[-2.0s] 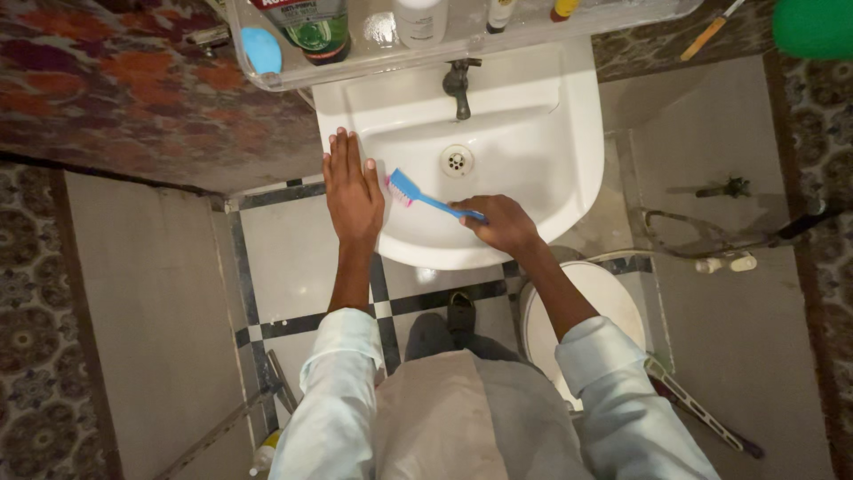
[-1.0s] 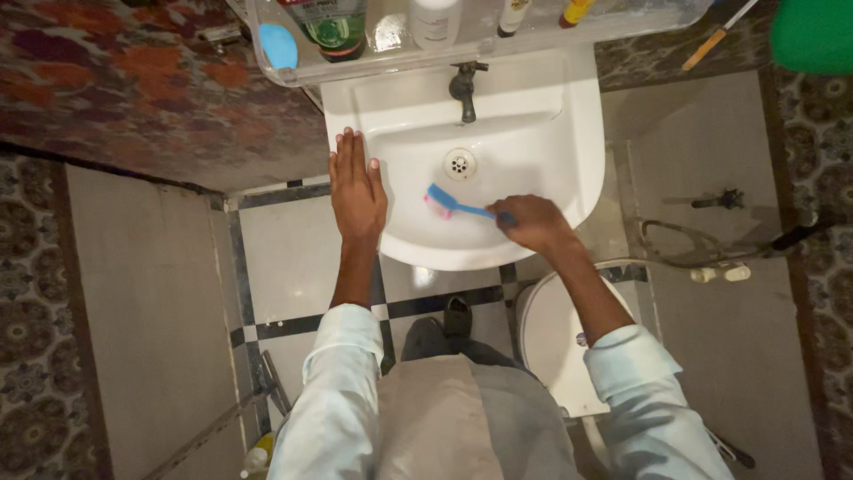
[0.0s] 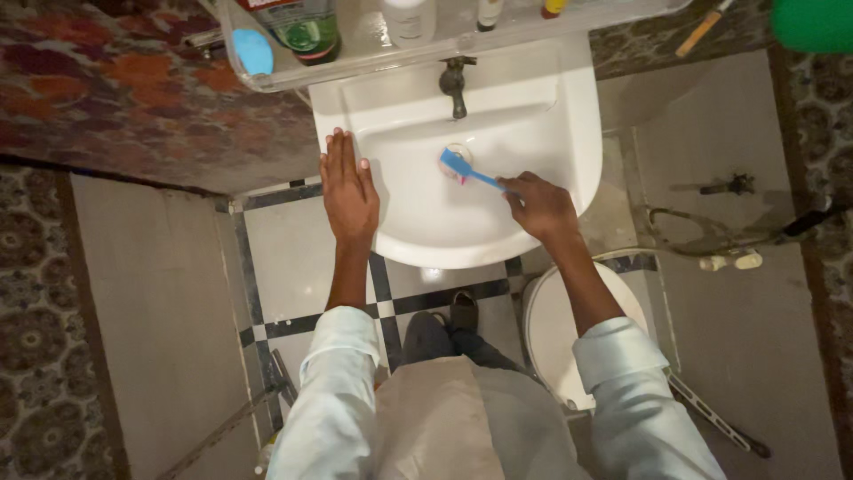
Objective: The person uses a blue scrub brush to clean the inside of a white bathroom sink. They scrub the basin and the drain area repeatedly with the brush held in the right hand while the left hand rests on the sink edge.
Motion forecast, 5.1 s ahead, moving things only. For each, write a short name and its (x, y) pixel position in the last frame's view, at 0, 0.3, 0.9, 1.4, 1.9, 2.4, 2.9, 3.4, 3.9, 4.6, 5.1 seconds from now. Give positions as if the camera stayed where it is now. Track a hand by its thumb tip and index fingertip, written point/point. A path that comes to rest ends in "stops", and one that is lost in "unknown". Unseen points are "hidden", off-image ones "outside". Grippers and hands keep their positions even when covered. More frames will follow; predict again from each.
blue scrub brush with pink bristles: (477, 175) (486, 161) (475, 190) (485, 179) (482, 170) (480, 164) (490, 159) (485, 155) (495, 157) (494, 152) (502, 155)
right hand: (507, 195)/(500, 181) (513, 187)/(506, 170) (506, 204)/(499, 195) (513, 195)/(508, 184) (517, 194)/(502, 176) (527, 191)/(509, 167) (533, 186)/(518, 162) (528, 182)/(519, 159) (537, 182)/(529, 158) (533, 178)/(530, 150) (539, 178)/(536, 152)

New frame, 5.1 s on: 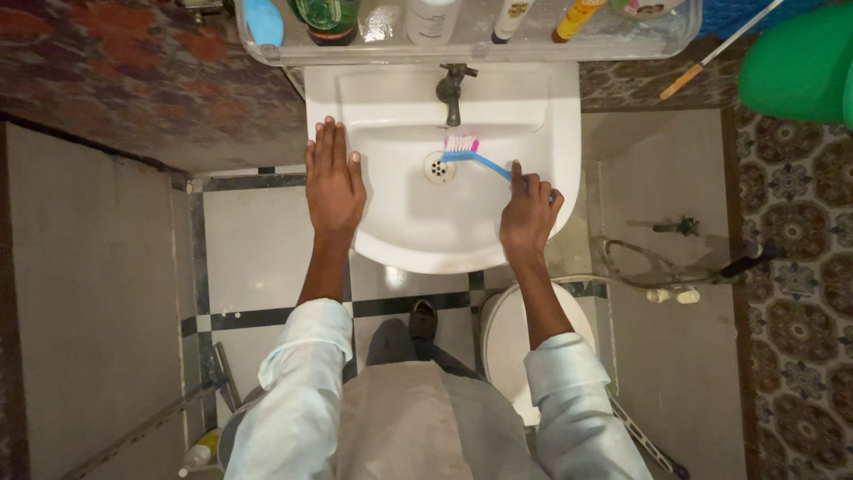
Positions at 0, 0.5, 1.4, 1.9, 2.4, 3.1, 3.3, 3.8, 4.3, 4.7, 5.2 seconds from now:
blue scrub brush with pink bristles: (485, 161) (502, 160) (482, 160) (467, 175) (457, 178) (461, 180) (467, 172) (455, 199) (465, 181) (472, 169) (451, 209)
right hand: (517, 189)/(517, 163) (531, 200)/(528, 161) (520, 193)/(512, 163) (511, 187)/(505, 168) (492, 206)/(487, 181) (488, 207)/(485, 190) (492, 204)/(491, 186) (485, 220)/(486, 208) (495, 207)/(494, 196) (498, 200)/(499, 187) (482, 224)/(484, 212)

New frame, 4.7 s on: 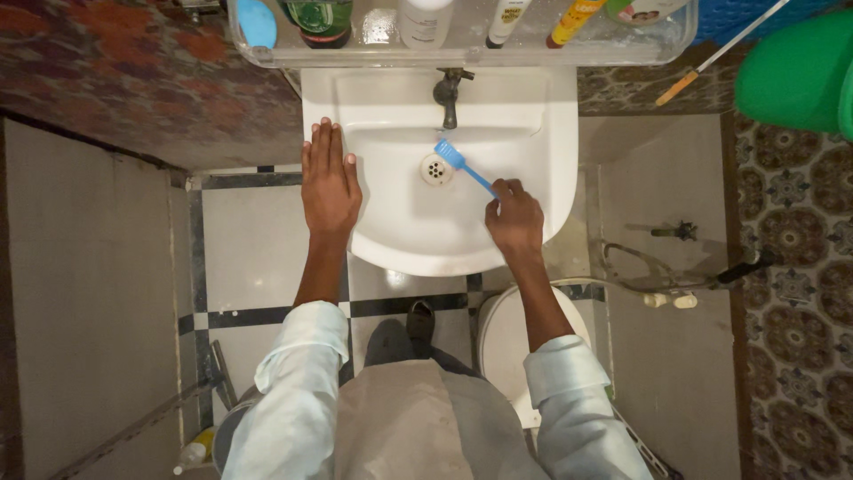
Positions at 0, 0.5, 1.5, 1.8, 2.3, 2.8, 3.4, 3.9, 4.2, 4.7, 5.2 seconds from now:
blue scrub brush with pink bristles: (469, 171) (448, 210) (458, 172) (450, 178) (442, 202) (471, 168) (443, 210) (476, 174) (472, 174) (454, 193) (472, 168)
right hand: (495, 201)/(496, 188) (479, 224)/(481, 213) (497, 208)/(478, 176) (487, 206)/(467, 180) (466, 217)/(462, 205) (492, 189)/(492, 178) (469, 216)/(466, 210) (497, 192)/(499, 189) (493, 192)/(494, 190) (481, 204)/(477, 197) (495, 189)/(493, 170)

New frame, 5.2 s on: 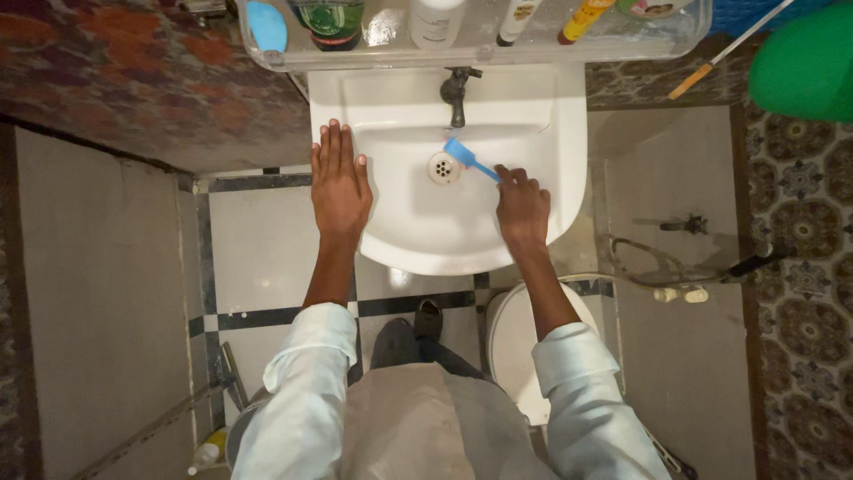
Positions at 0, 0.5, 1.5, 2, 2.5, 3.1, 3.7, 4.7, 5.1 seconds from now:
blue scrub brush with pink bristles: (478, 167) (460, 192) (468, 179) (469, 173) (463, 183) (466, 178) (459, 185) (462, 189) (477, 169)
right hand: (502, 187)/(500, 168) (489, 208)/(482, 200) (490, 200)/(485, 190) (493, 193)/(486, 180) (490, 200)/(480, 189) (493, 198)/(482, 186) (490, 201)/(477, 192) (488, 202)/(483, 196) (499, 189)/(495, 182)

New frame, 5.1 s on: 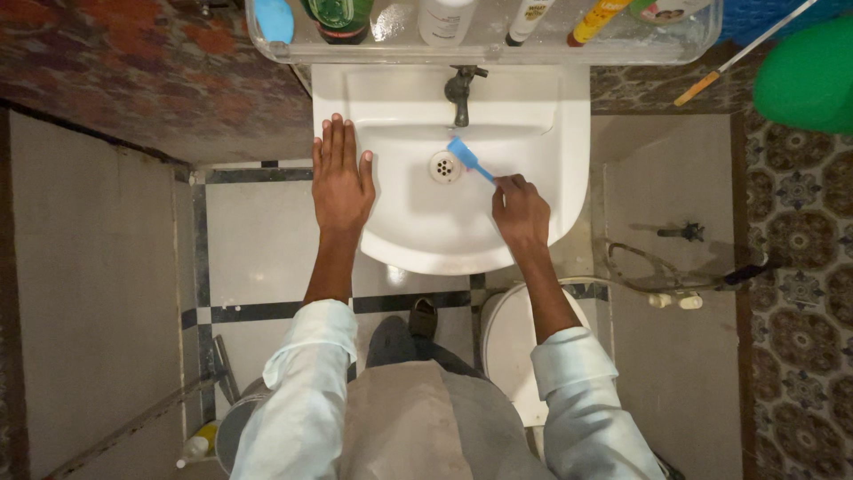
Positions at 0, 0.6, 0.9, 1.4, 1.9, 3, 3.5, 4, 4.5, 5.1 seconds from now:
blue scrub brush with pink bristles: (480, 169) (460, 199) (457, 204) (424, 219) (478, 212) (422, 202) (469, 203) (419, 195) (464, 192) (432, 213)
right hand: (501, 189)/(497, 182) (484, 211)/(480, 203) (481, 216)/(480, 209) (450, 231)/(450, 221) (500, 223)/(501, 220) (445, 227)/(427, 198) (485, 226)/(473, 198) (437, 221)/(423, 195) (480, 216)/(468, 195) (450, 229)/(437, 213)

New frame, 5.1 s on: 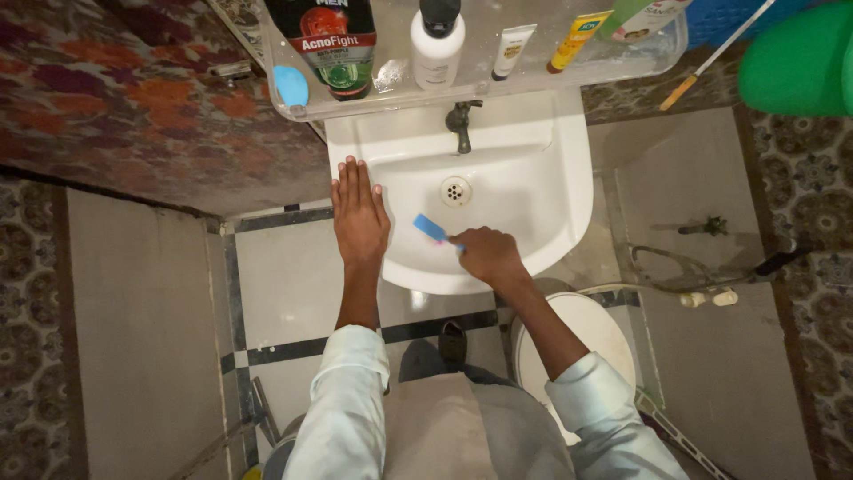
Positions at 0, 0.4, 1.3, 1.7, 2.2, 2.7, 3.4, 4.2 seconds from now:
blue scrub brush with pink bristles: (448, 240) (490, 222) (468, 225) (462, 222) (431, 228) (441, 227) (486, 215) (487, 224)
right hand: (467, 253)/(452, 240) (510, 235)/(496, 224) (481, 233)/(472, 224) (473, 231)/(465, 222) (450, 240)/(435, 227) (459, 237)/(447, 227) (504, 230)/(491, 216) (507, 238)/(488, 221)

